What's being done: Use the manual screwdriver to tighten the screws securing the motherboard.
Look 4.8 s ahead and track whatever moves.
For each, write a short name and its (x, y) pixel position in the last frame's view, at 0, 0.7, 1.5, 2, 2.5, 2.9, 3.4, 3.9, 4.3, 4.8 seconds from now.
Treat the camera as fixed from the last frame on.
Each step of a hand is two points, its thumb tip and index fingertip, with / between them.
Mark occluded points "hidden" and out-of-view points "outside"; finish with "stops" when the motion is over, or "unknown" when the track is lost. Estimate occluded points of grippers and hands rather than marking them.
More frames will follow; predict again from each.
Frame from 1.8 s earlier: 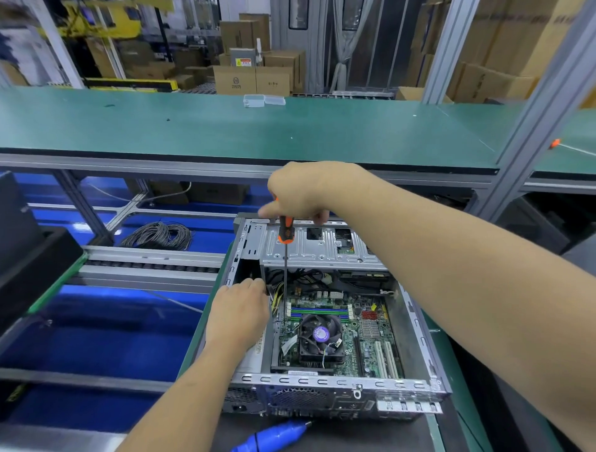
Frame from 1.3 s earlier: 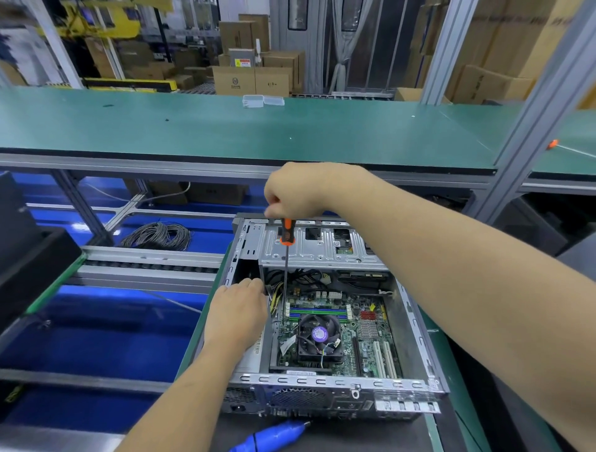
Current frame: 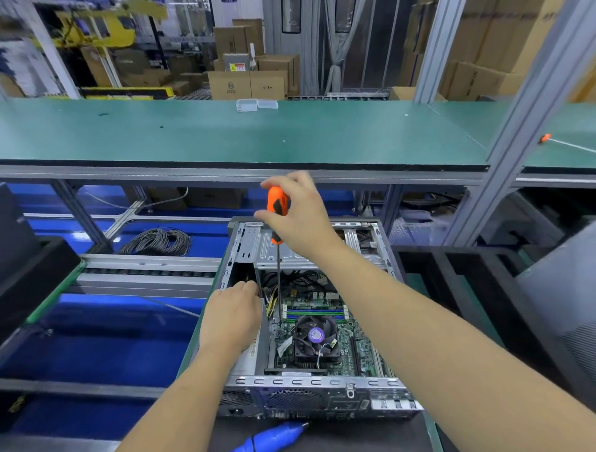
orange and black long screwdriver: (277, 237) (267, 236) (275, 233) (280, 227) (346, 156) (391, 145) (394, 175) (379, 238) stops
left hand: (246, 293)/(251, 300) (248, 295)/(252, 303) (247, 296)/(252, 302) (250, 292)/(253, 300) (269, 269)/(276, 276) (318, 290)/(342, 305) (319, 300)/(327, 305) (274, 288)/(264, 310) stops
right hand: (254, 215)/(262, 187) (255, 207)/(249, 185) (261, 217)/(264, 176) (276, 212)/(280, 155) (344, 133)/(370, 56) (389, 119)/(425, 36) (390, 148)/(409, 85) (375, 223)/(387, 183) (373, 219)/(384, 180) (372, 220)/(382, 182)

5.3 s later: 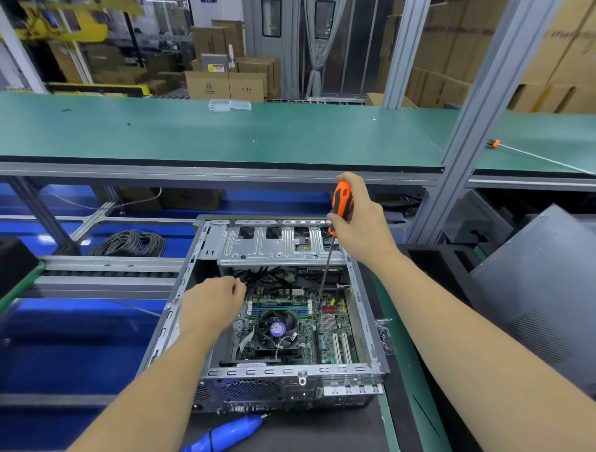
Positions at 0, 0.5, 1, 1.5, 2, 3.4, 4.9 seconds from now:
orange and black long screwdriver: (333, 230) (335, 230) (332, 239) (321, 235) (319, 235) (324, 236) (329, 231)
right hand: (329, 216)/(336, 180) (331, 216)/(341, 178) (321, 211)/(331, 197) (306, 192)/(324, 201) (309, 209)/(311, 212) (316, 219)/(314, 213) (317, 213)/(332, 204)

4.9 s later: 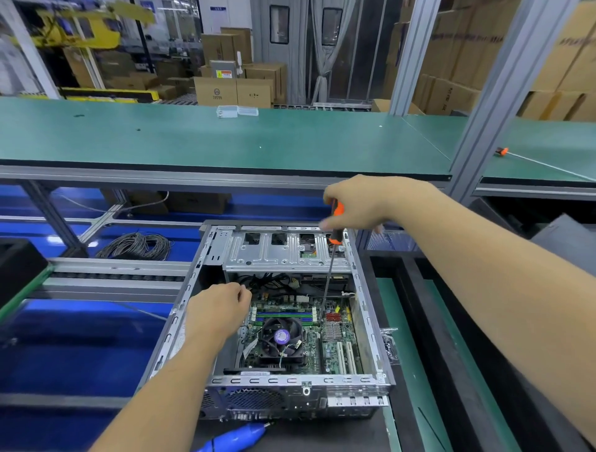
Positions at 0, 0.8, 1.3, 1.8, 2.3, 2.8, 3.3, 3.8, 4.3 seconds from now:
orange and black long screwdriver: (335, 240) (335, 240) (337, 237) (337, 227) (347, 187) (368, 223) (360, 246) stops
left hand: (241, 287)/(229, 312) (291, 296)/(290, 310) (282, 316)/(295, 312) (280, 316)/(297, 314) (286, 306)/(303, 316) (289, 313)/(291, 321) stops
right hand: (323, 221)/(339, 213) (332, 219)/(334, 185) (337, 211)/(342, 178) (331, 210)/(342, 165) (348, 157)/(368, 110) (363, 204)/(378, 163) (356, 230)/(366, 195) stops

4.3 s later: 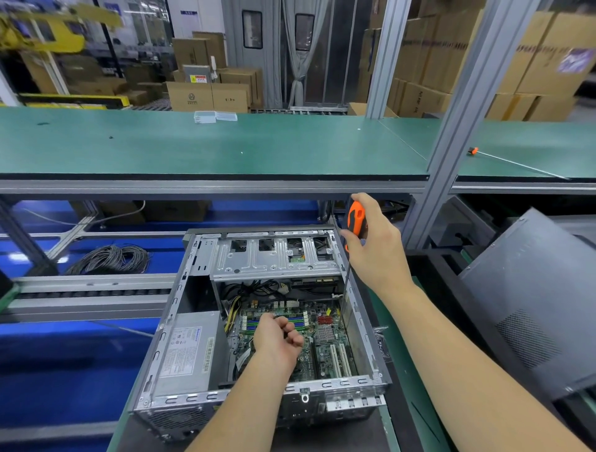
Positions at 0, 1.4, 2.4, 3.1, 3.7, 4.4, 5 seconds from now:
left hand: (276, 321)/(284, 326) (276, 320)/(284, 326) (347, 276)/(344, 266) (344, 273)/(333, 292) (349, 267)/(341, 284) stops
right hand: (343, 233)/(353, 197) (341, 233)/(349, 198) (330, 214)/(327, 194) (326, 235)/(333, 223) (343, 200)/(355, 207) (341, 230)/(335, 212) (342, 227)/(339, 216)

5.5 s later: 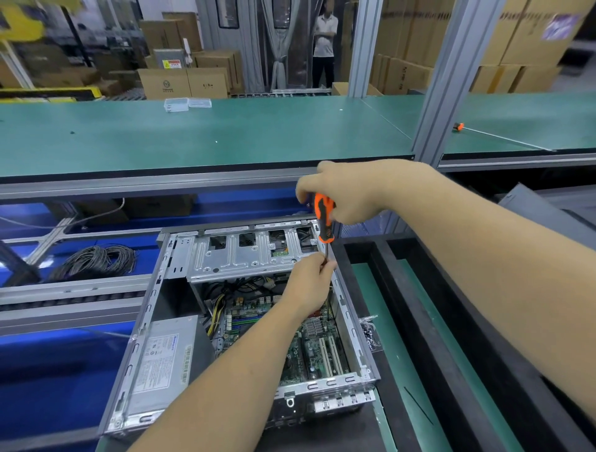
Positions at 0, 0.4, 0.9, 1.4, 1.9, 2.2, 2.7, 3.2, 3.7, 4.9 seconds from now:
orange and black long screwdriver: (326, 237) (333, 237) (332, 237) (327, 235) (323, 234) (328, 227) (336, 215) (347, 177) (409, 183) (341, 290)
left hand: (332, 261)/(326, 277) (334, 262)/(328, 279) (334, 263)/(329, 280) (330, 264)/(326, 280) (328, 266)/(323, 281) (297, 293)/(308, 288) (288, 326)/(295, 319) (287, 313)/(294, 322) (298, 305)/(304, 315) (162, 276)/(150, 298)
right hand: (324, 220)/(312, 205) (323, 208)/(329, 204) (326, 217)/(317, 211) (324, 212)/(309, 204) (322, 211)/(306, 194) (321, 211)/(318, 172) (332, 198)/(336, 141) (348, 151)/(367, 89) (396, 124)/(417, 82) (335, 294)/(351, 300)

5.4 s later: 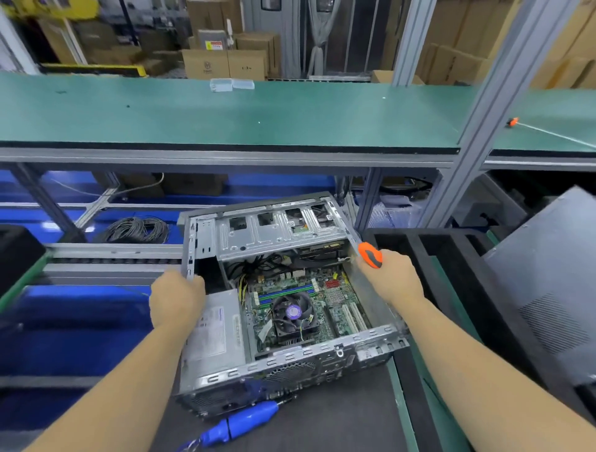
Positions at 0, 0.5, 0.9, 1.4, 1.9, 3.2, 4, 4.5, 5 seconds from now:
orange and black long screwdriver: (372, 256) (395, 278) (372, 263) (367, 260) (343, 265) (338, 254) (336, 250) (343, 278) (342, 263)
open desktop computer case: (281, 300) (283, 303) (273, 296) (265, 294) (253, 290) (258, 289) (267, 296) (275, 297) (261, 300)
left hand: (190, 283)/(185, 291) (195, 259)/(187, 280) (181, 284)/(176, 294) (180, 278)/(172, 283) (188, 223)/(178, 235) (184, 239)/(158, 267) (183, 261)/(167, 285) (227, 216)/(209, 223) (214, 232)/(185, 249)
right hand: (358, 258)/(380, 275) (376, 281)/(408, 301) (362, 263)/(382, 281) (362, 261)/(381, 275) (362, 274)/(359, 269) (346, 268)/(350, 266) (349, 256)/(346, 248) (356, 287)/(352, 272) (353, 269)/(346, 258)

